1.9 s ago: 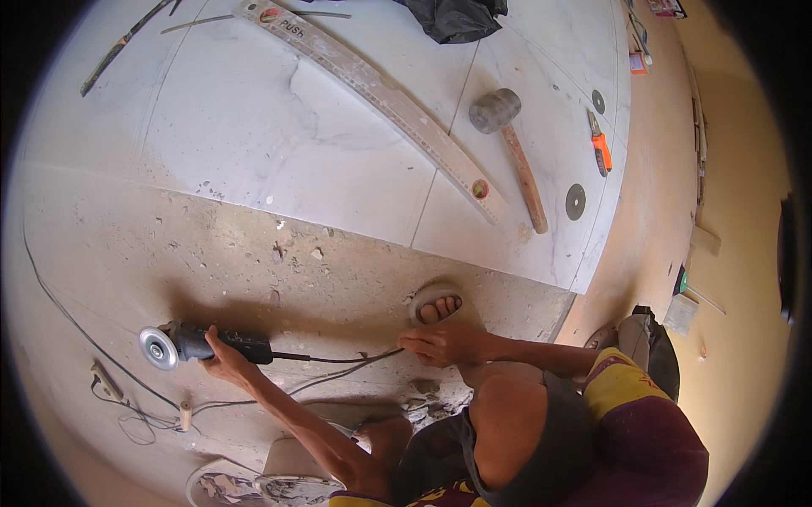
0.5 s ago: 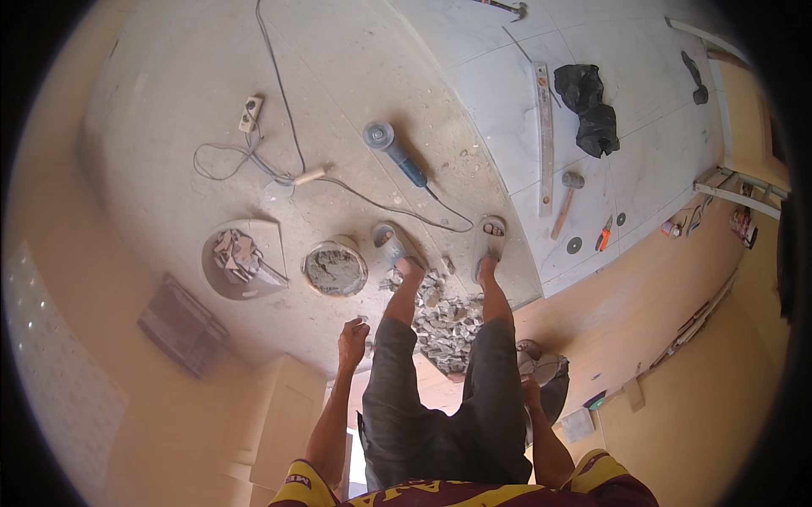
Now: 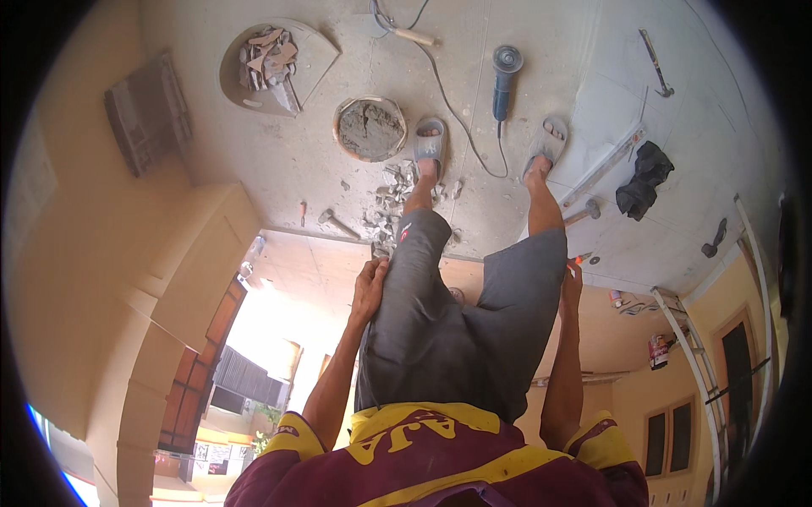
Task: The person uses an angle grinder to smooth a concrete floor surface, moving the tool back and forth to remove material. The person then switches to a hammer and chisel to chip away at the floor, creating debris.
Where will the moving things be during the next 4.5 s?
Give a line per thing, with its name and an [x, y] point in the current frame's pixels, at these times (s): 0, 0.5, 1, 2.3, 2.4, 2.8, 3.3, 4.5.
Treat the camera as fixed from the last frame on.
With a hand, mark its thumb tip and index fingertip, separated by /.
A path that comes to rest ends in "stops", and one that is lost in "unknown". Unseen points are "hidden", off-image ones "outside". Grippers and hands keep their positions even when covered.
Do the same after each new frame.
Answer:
steel club hammer with wooden handle: [335, 222] [335, 222] [335, 222] [306, 228] [290, 228] [279, 184] [688, 112] outside
orange-handled chisel: [303, 213] [303, 213] [303, 213] [294, 231] [286, 243] [282, 250] [728, 182] hidden
left hand: [384, 260]/[384, 257] [440, 289]/[445, 285] [398, 246]/[385, 254] [308, 245]/[330, 239] [294, 253]/[319, 246] [296, 239]/[315, 249] [704, 144]/[698, 192] unknown
right hand: [562, 266]/[564, 260] [635, 202]/[635, 193] [399, 132]/[395, 126] [318, 235]/[313, 222] [311, 251]/[307, 236] [321, 223]/[341, 217] [668, 104]/[664, 115] outside

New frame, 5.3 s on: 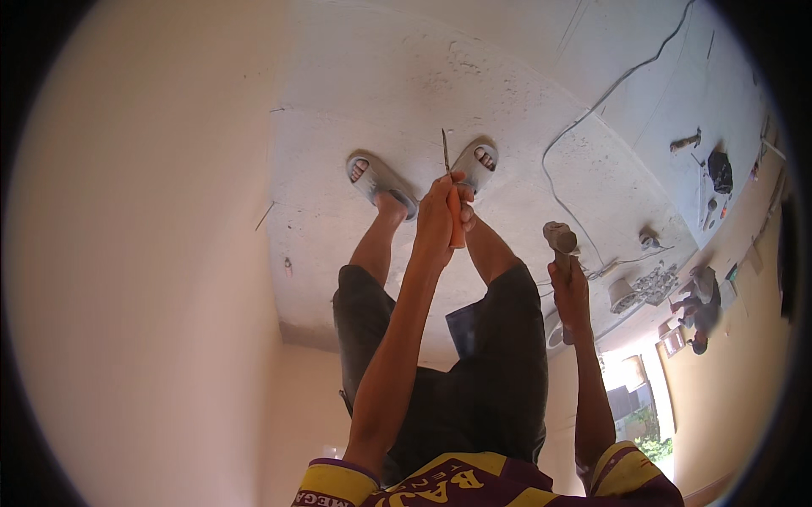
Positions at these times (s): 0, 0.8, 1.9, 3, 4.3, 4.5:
steel club hammer with wooden handle: [561, 246] [547, 153] [514, 152] [563, 173] [562, 167] [558, 155]
orange-handled chisel: [453, 193] [485, 75] [487, 67] [541, 99] [529, 107] [534, 102]
left hand: [443, 176]/[462, 176] [481, 66]/[488, 66] [483, 53]/[485, 51] [539, 87]/[542, 90] [528, 97]/[533, 101] [533, 90]/[538, 94]
right hand: [551, 260]/[557, 268] [517, 154]/[535, 147] [497, 151]/[504, 138] [544, 170]/[544, 166] [545, 163]/[544, 164] [546, 156]/[544, 155]

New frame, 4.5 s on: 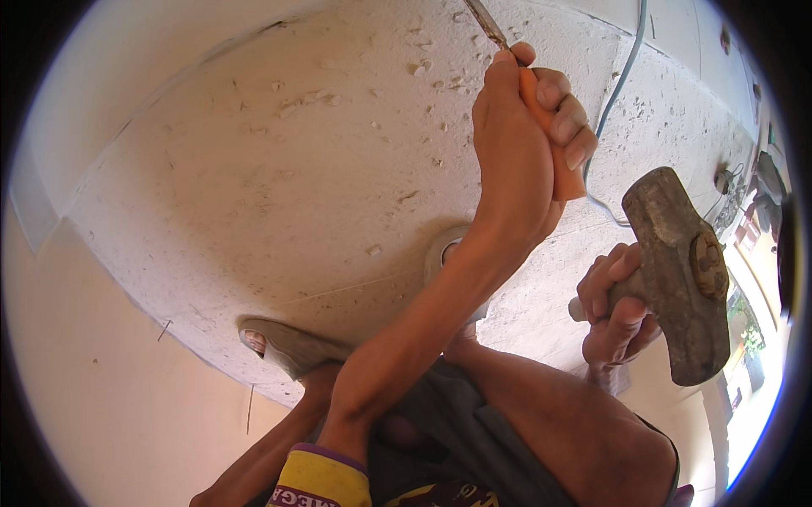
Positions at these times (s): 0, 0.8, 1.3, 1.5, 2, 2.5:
steel club hammer with wooden handle: [665, 280] [689, 222] [728, 254] [664, 241] [710, 307] [710, 224]
orange-handled chisel: [530, 87] [552, 27] [555, 19] [541, 83] [541, 44] [550, 16]
left hand: [508, 56]/[530, 58] [528, 6]/outside [530, 3]/outside [512, 38]/[524, 39] [513, 15]/[519, 3] outside
right hand: [637, 333]/[617, 260] [685, 273]/[639, 232] [696, 260]/[650, 238] [645, 254]/[614, 224] [674, 334]/[638, 278] [703, 254]/[655, 233]

